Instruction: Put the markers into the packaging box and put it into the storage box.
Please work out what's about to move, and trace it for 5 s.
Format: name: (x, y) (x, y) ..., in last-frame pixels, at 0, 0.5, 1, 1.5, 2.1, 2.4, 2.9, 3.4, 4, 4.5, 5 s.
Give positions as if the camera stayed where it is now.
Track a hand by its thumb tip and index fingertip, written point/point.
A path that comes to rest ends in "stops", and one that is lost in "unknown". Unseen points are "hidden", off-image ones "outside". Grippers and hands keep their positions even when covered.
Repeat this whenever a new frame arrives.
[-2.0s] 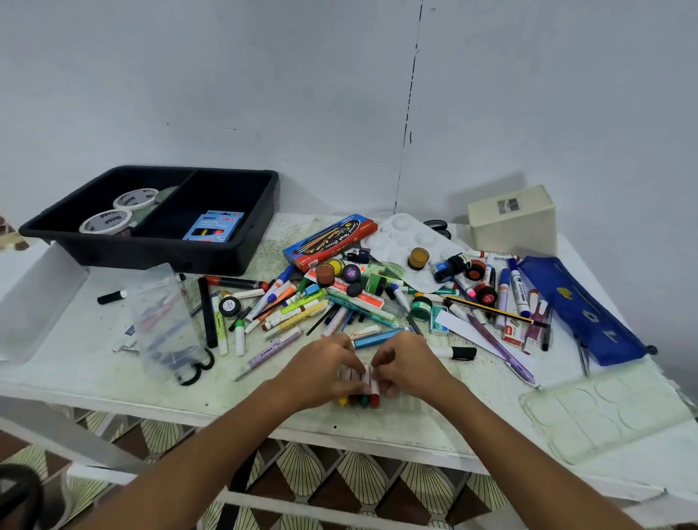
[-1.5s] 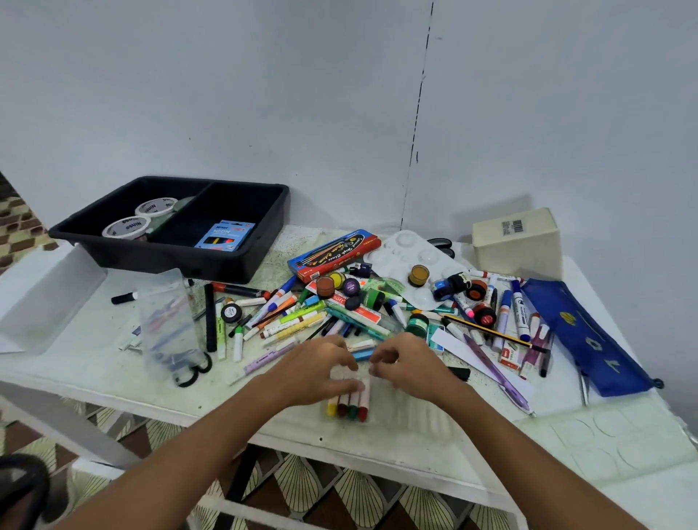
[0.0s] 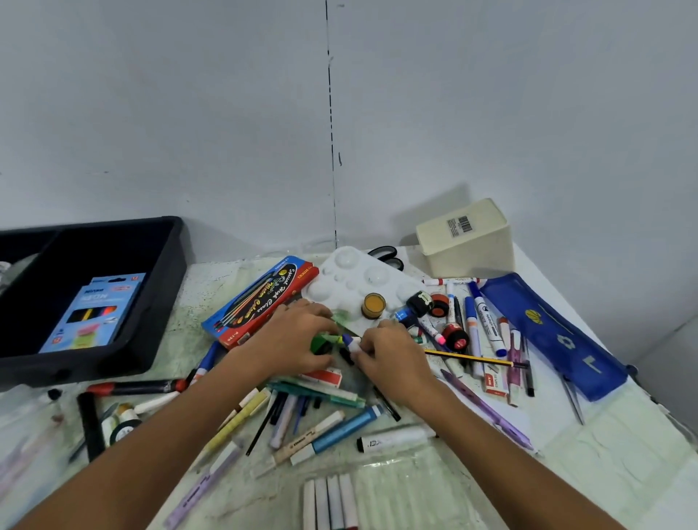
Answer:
blue-tipped white marker: (352, 345) (394, 310) (398, 327) (391, 343) (385, 366) (370, 423) (363, 491) (361, 509) (359, 512) stops
black-tipped white marker: hidden (429, 365) (429, 365) (427, 363) (416, 345) (402, 399) (382, 483) (376, 506) (374, 508) stops
left hand: (338, 357)/(342, 324) (393, 318)/(390, 306) (404, 341)/(403, 303) (399, 344)/(397, 324) (392, 356)/(388, 344) (377, 405)/(372, 400) (372, 472)/(360, 457) (370, 499)/(363, 470) (373, 491)/(363, 468) (392, 377)/(386, 356) (402, 360)/(388, 342)
right hand: (351, 345)/(363, 351) (390, 314)/(392, 303) (456, 310)/(445, 306) (423, 360)/(429, 361) (418, 353)/(420, 350) (402, 394)/(400, 378) (378, 457)/(377, 446) (369, 477)/(368, 473) (371, 471)/(362, 473) (423, 349)/(411, 342) (418, 355)/(416, 354)

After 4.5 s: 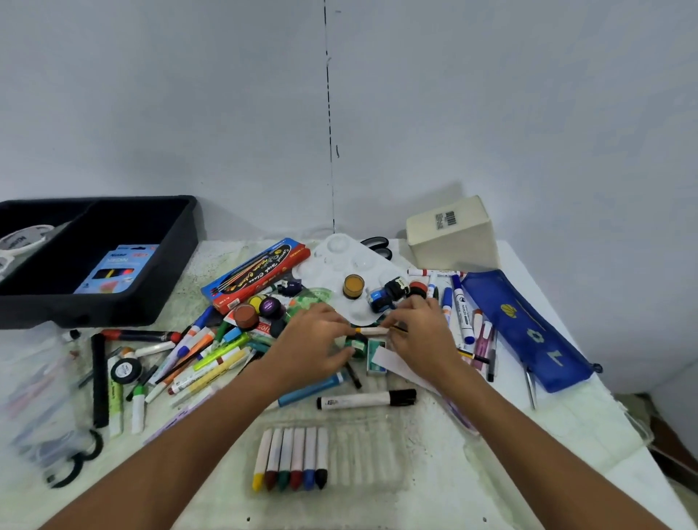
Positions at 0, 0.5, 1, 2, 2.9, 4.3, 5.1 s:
amber-tipped white marker: (371, 330) (372, 329) (387, 319) (417, 307) (404, 309) (336, 448) (334, 459)
orange-tipped white marker: (478, 323) (478, 323) (478, 323) (470, 323) (468, 296) (348, 448) (346, 456)
left hand: (356, 346)/(355, 329) (371, 334)/(364, 320) (387, 321)/(387, 310) (416, 314)/(419, 295) (406, 316)/(407, 285) (343, 436)/(343, 412) (344, 451)/(344, 417)
right hand: (391, 327)/(382, 320) (389, 334)/(388, 333) (394, 316)/(394, 313) (466, 344)/(467, 315) (474, 301)/(479, 301) (352, 419)/(346, 416) (347, 431)/(346, 429)

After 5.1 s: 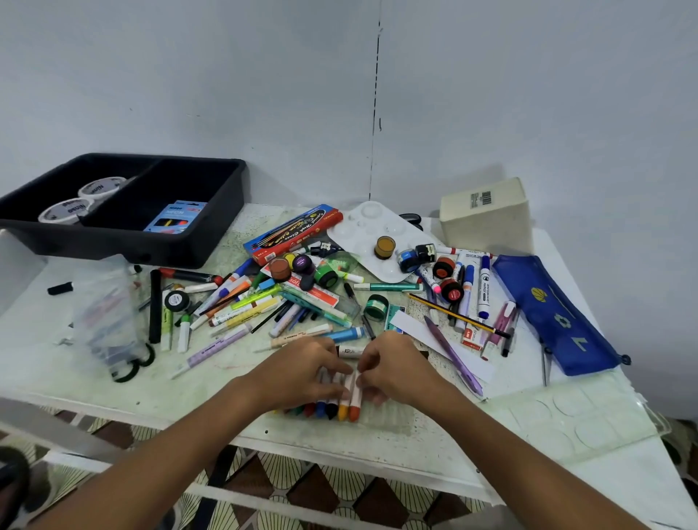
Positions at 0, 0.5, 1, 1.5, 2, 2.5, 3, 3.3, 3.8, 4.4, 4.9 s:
pale pink-tipped white marker: (200, 287) (200, 287) (200, 287) (200, 287) (200, 287) (204, 286) (205, 280) (192, 269) (158, 246) (315, 322) (364, 381)
indigo-tipped white marker: hidden hidden hidden hidden hidden hidden hidden hidden (219, 260) (343, 341) (380, 392)
left hand: (355, 391)/(358, 365) (354, 395)/(355, 373) (353, 395)/(354, 371) (340, 379)/(336, 354) (188, 299)/(186, 293) (200, 284)/(198, 284) (200, 281)/(201, 282) (187, 274)/(191, 272) (163, 260)/(163, 248) (319, 327)/(323, 311) (371, 383)/(367, 360)
right hand: (359, 377)/(359, 375) (356, 378)/(359, 381) (354, 370)/(358, 365) (330, 369)/(346, 354) (244, 268)/(239, 272) (219, 293)/(249, 268) (215, 294)/(247, 274) (222, 286)/(244, 271) (218, 267)/(230, 264) (344, 337)/(351, 333) (377, 384)/(390, 361)

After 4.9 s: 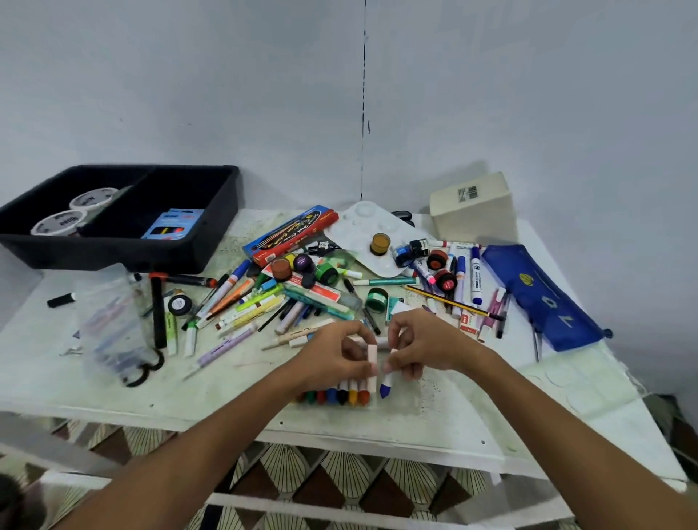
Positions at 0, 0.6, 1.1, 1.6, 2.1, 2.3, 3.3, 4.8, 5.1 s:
pale pink-tipped white marker: (372, 368) (374, 382) (375, 392) stops
indigo-tipped white marker: (388, 376) (385, 386) (385, 390) stops
ochre-tipped white marker: hidden hidden hidden hidden hidden hidden (184, 304) (184, 280) (244, 284)
light green-tipped white marker: (191, 337) (191, 337) (191, 337) (191, 337) (191, 337) (191, 337) (191, 337) (202, 323) (266, 322)
small black paint jar with white label: (180, 305) (180, 305) (180, 305) (180, 305) (180, 305) (180, 305) (222, 252) (223, 261) (223, 261)
left hand: (378, 369)/(373, 349) (383, 378)/(382, 350) (385, 382)/(380, 365) (311, 336)/(308, 323) (165, 315)/(164, 303) (154, 303)/(161, 292) (178, 299)/(191, 292) (188, 289)/(191, 268) (248, 296)/(250, 274)
right hand: (384, 370)/(394, 348) (384, 370)/(385, 362) (388, 371)/(383, 369) (328, 329)/(328, 326) (204, 323)/(201, 309) (194, 334)/(184, 318) (217, 253)/(226, 248) (207, 324)/(215, 319) (280, 328)/(279, 323)

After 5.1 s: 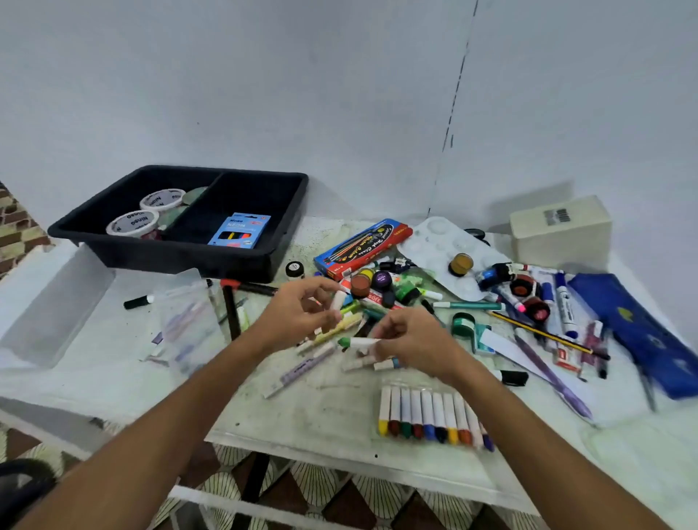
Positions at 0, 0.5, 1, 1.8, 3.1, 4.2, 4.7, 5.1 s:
red and blue packaging box: (363, 247) (363, 247) (363, 247) (363, 247) (363, 247) (376, 241) (397, 230) (371, 331)
ochre-tipped white marker: (337, 303) (523, 398) (543, 437) (548, 448) (539, 442) (515, 436) stops
light green-tipped white marker: (360, 344) (530, 390) (535, 426) (532, 438) (534, 437) (528, 439) stops
left hand: (340, 315)/(345, 292) (499, 387)/(484, 366) (513, 407)/(496, 391) (515, 429)/(503, 399) (512, 431)/(497, 399) (369, 264)/(351, 246) (393, 247)/(371, 233) (341, 369)/(366, 297)
right hand: (375, 352)/(374, 347) (525, 386)/(520, 370) (518, 407)/(519, 396) (502, 404)/(503, 399) (501, 408)/(516, 408) (413, 394)/(401, 363) (412, 371)/(404, 348) (443, 346)/(429, 308)

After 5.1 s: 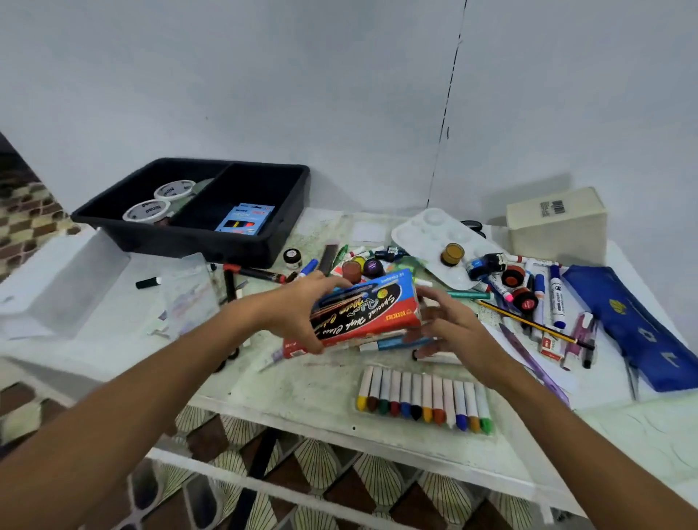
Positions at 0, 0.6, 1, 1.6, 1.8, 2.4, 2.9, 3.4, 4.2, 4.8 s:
clear plastic marker tray: (424, 399) (415, 393) (419, 378) (411, 393) (405, 386) (408, 356) (405, 326) hidden hidden hidden
red and blue packaging box: (354, 314) (315, 361) (320, 362) (332, 381) (345, 376) (337, 359) (344, 339) (344, 308) (219, 177) (250, 211)
red-tipped white marker: (395, 392) (395, 392) (407, 381) (388, 395) hidden hidden hidden hidden hidden hidden
dark green-tipped white marker: (385, 391) (385, 391) (396, 376) hidden hidden hidden hidden hidden hidden hidden
amber-tipped white marker: (428, 398) hidden hidden (423, 409) (410, 400) hidden hidden hidden hidden hidden
pale pink-tipped white marker: (449, 402) hidden hidden hidden hidden (404, 366) hidden hidden hidden hidden
indigo-tipped white marker: (460, 404) hidden hidden hidden hidden (408, 361) hidden hidden hidden hidden
ochre-tipped white marker: (472, 407) hidden hidden hidden hidden (426, 367) hidden hidden hidden hidden
light green-tipped white marker: (483, 409) hidden hidden hidden hidden (438, 371) (418, 333) hidden hidden hidden
left hand: (323, 347)/(350, 281) (276, 379)/(314, 314) (282, 382)/(315, 316) (291, 400)/(328, 332) (306, 398)/(339, 329) (305, 388)/(328, 314) (315, 379)/(326, 302) (330, 358)/(315, 278) (215, 203)/(230, 167) (249, 233)/(264, 203)
right hand: (419, 328)/(407, 292) (395, 417)/(379, 363) (396, 399)/(393, 344) (397, 436)/(393, 353) (386, 418)/(390, 348) (399, 401)/(404, 315) (410, 361)/(418, 311) (383, 303)/(383, 271) (278, 169)/(284, 157) (275, 201)/(290, 185)

